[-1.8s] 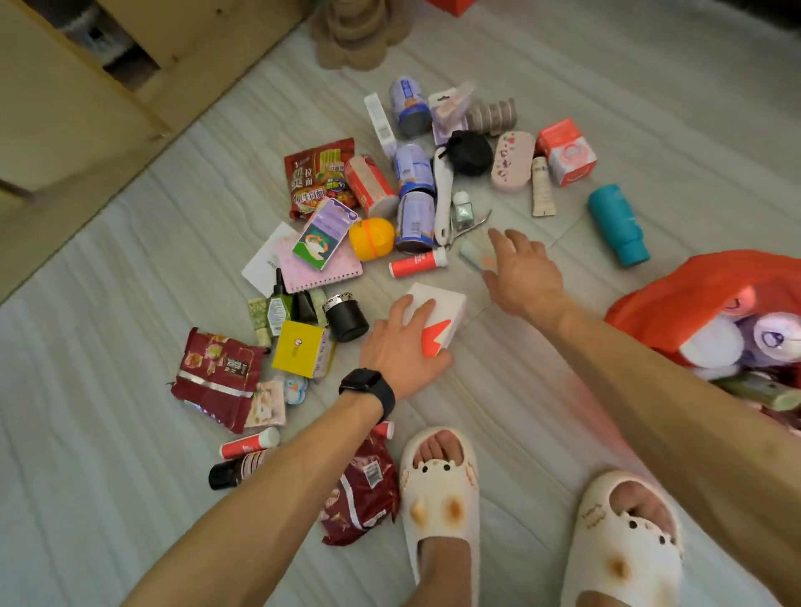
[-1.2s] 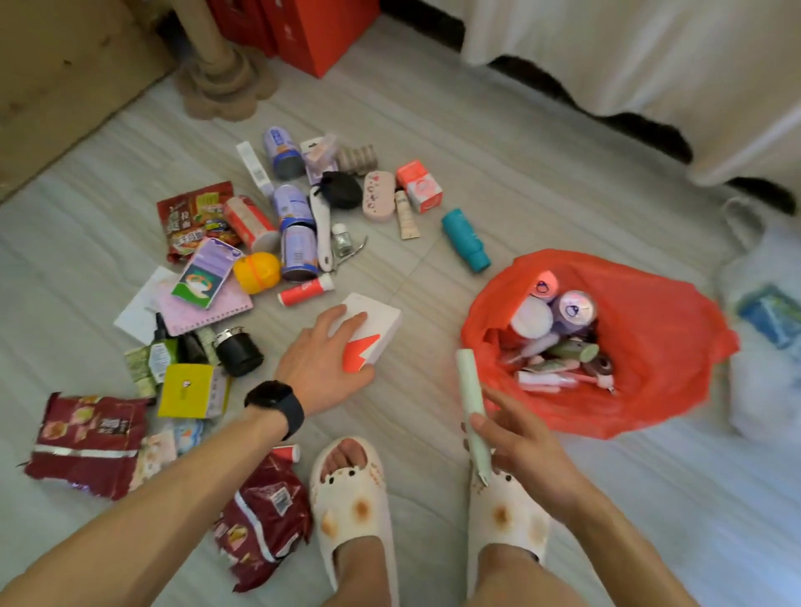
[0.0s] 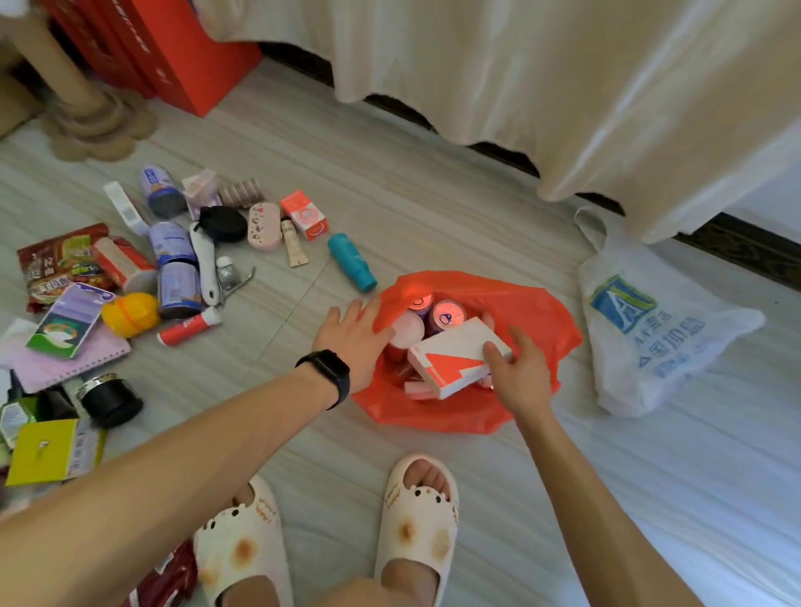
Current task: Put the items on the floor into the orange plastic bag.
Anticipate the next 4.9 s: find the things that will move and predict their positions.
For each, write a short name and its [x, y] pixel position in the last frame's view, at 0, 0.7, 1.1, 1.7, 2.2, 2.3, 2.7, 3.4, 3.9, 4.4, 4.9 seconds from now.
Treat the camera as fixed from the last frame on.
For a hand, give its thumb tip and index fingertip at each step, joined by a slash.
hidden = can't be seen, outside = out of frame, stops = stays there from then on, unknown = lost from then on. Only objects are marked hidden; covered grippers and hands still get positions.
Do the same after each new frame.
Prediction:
orange plastic bag: [469, 350] [471, 364] [468, 353] [474, 377] [501, 400] [501, 400] [485, 378] [475, 358] [480, 358] [462, 351] [462, 351]
white and orange flat box: [458, 357] [479, 388] stops
left hand: [368, 353]/[387, 327] [389, 390]/[373, 345] [390, 344]/[389, 346] [354, 287]/[378, 265] [423, 394]/[439, 373] [437, 408]/[454, 392] [407, 428]/[421, 424] [399, 362]/[419, 293] [420, 340]/[435, 317] [401, 346]/[435, 313] [174, 458]/[169, 413]
right hand: [492, 344]/[505, 329] [566, 363]/[558, 382] [558, 346]/[546, 336] [629, 335]/[616, 334] [574, 404]/[618, 355] [551, 411]/[543, 380] [547, 393]/[542, 335] [521, 399]/[540, 318] [486, 416]/[490, 345] [455, 399]/[448, 334] [256, 419]/[240, 383]

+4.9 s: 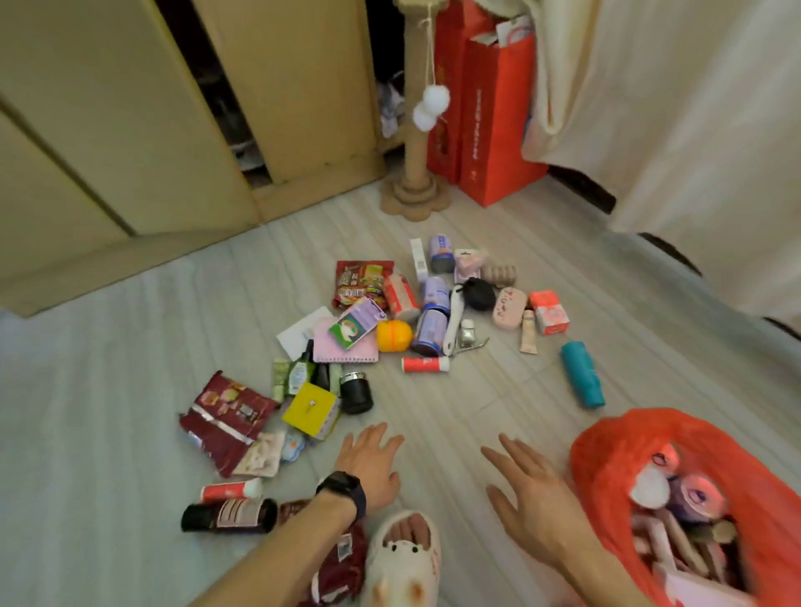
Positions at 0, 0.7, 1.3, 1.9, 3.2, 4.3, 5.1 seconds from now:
yellow box: [312, 411] [320, 402] [477, 440] [689, 535] [772, 568] stops
black jar with silver lid: [355, 392] [355, 392] [406, 365] [468, 428] [679, 559] stops
teal bottle: [582, 374] [582, 374] [582, 374] [582, 374] [582, 374] [547, 364] [579, 544]
red tube with white cap: [425, 364] [425, 364] [425, 364] [425, 364] [425, 364] [425, 359] [505, 444]
left hand: [394, 471]/[400, 430] [334, 417]/[311, 379] [423, 371]/[405, 343] [474, 449]/[467, 411] [648, 486]/[705, 468] [431, 383]/[458, 361] [514, 459]/[514, 434]
right hand: [487, 483]/[480, 442] [456, 475]/[459, 432] [466, 459]/[495, 422] [681, 542]/[726, 514] [744, 562]/[760, 492] [551, 389]/[559, 348] [608, 564]/[591, 525]

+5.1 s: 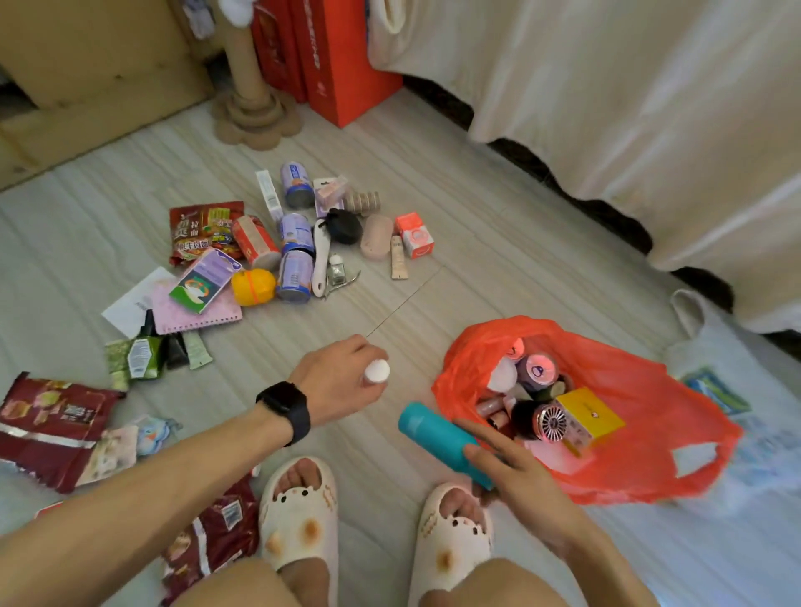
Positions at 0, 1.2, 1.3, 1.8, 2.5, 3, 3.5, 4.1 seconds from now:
orange plastic bag: [582, 413] [582, 413] [582, 413] [582, 413] [582, 413] [582, 413] [582, 413] [574, 394]
teal bottle: [446, 442] [517, 401] stops
red tube with white cap: [376, 372] [477, 403] stops
maroon snack bag: [210, 538] [210, 538] [210, 538] [210, 538] [239, 448] [318, 394] [363, 420] [620, 495]
red tube with white cap: [239, 467] [239, 467] [239, 467] [239, 467] [239, 467] [239, 467] [299, 390] [520, 392]
left hand: [382, 384]/[382, 361] [489, 396]/[517, 371] [501, 389]/[528, 370] [253, 403]/[261, 352] [243, 434]/[227, 391] [316, 381]/[277, 370] [292, 397]/[301, 362] [509, 397]/[551, 364]
right hand: [466, 452]/[451, 424] [550, 424]/[556, 390] [558, 432]/[565, 399] [399, 435]/[387, 399] [353, 449]/[343, 404] [334, 397]/[352, 348] [388, 435]/[394, 395] [639, 517]/[692, 513]

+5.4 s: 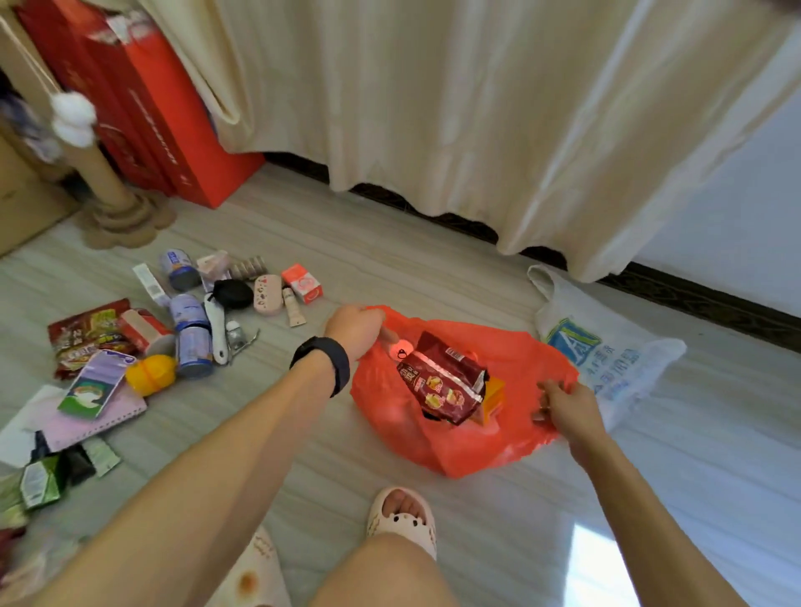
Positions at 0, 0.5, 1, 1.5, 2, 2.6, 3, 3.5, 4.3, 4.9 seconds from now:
orange plastic bag: [461, 394] [413, 380] [420, 391] [419, 376] [419, 380] [423, 372] stops
flat pink packet: [13, 594] [13, 594] [13, 594] [13, 594] [13, 594] [13, 594] [13, 594] [13, 594] outside [83, 497]
small pale green tube with black cap: [101, 456] [101, 456] [101, 456] [101, 456] [101, 456] [101, 456] [101, 456] [101, 456] [173, 463] [226, 468]
left hand: [383, 323]/[392, 340] [324, 303]/[323, 313] [345, 361]/[356, 333] [344, 347]/[360, 325] [345, 380]/[369, 368] [325, 351]/[337, 332] outside outside outside [35, 493]/[44, 473]
right hand: [546, 383]/[536, 390] [531, 311]/[516, 324] [488, 347]/[512, 311] [469, 363]/[472, 354] [475, 369]/[465, 363] [415, 378]/[406, 322] [166, 432]/[141, 383] [122, 490]/[100, 470] [105, 489]/[81, 459] [236, 475]/[236, 445]

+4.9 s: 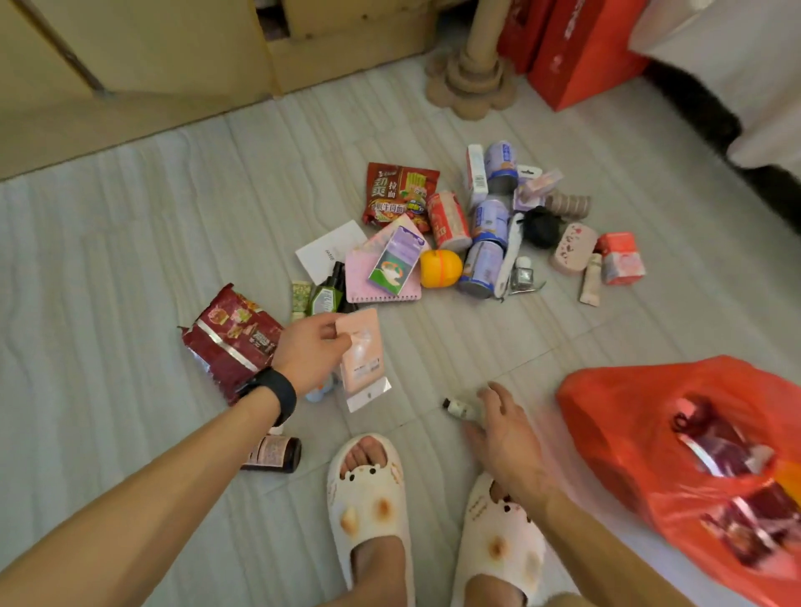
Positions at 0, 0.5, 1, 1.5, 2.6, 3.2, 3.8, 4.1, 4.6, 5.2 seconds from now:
orange plastic bag: [695, 457] [695, 457] [695, 457] [758, 494] [658, 414] [658, 414] [658, 414] [658, 414] [658, 414] [747, 483]
flat pink packet: [362, 357] [529, 318] outside [769, 490] stops
small pale green tube with black cap: [462, 409] [607, 455] outside [706, 438] hidden hidden hidden hidden hidden hidden
small light blue pouch: [320, 389] [320, 389] [320, 389] [320, 389] [320, 389] [353, 380] [377, 366] [448, 344] outside hidden
purple can: [482, 268] [482, 268] [482, 268] [482, 268] [482, 268] [482, 268] [468, 361] [536, 439] outside outside
left hand: [344, 336]/[354, 321] [518, 291]/[540, 277] outside [678, 425]/[704, 386] [304, 414]/[302, 362] [355, 392]/[359, 366] [379, 380]/[386, 351] [452, 365]/[467, 329] outside [698, 368]/[700, 350]
right hand: [471, 426]/[479, 393] [605, 477]/[619, 427] outside [718, 453]/[711, 424] [449, 402]/[437, 362] [466, 308]/[489, 292] [465, 382]/[480, 346] [510, 451]/[542, 400] outside [784, 479]/outside

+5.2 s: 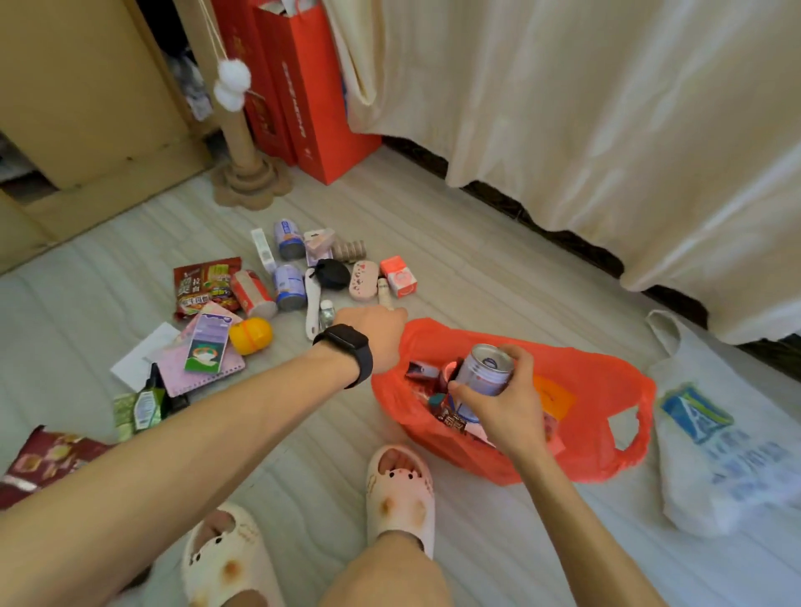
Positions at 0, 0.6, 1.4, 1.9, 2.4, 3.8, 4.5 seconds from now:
orange plastic bag: [519, 403] [494, 394] stops
purple can: [479, 380] [420, 372] stops
yellow-orange egg-shaped container: [250, 335] [250, 335] [250, 335] [250, 335] [270, 386] [467, 383] [447, 351]
purple and green flat pack: [208, 343] [208, 343] [208, 343] [208, 343] [215, 337] [468, 306] [477, 398]
left hand: [388, 337]/[394, 325] [405, 365]/[415, 336] [188, 426]/[190, 381] [210, 477]/[206, 436] [228, 364]/[216, 323] [439, 347]/[483, 291] [394, 376]/[412, 347]
right hand: [450, 388]/[496, 349] [446, 405]/[449, 368] [274, 383]/[256, 354] [259, 379]/[237, 337] [268, 401]/[262, 364] [457, 403]/[477, 355] [489, 400]/[499, 380]

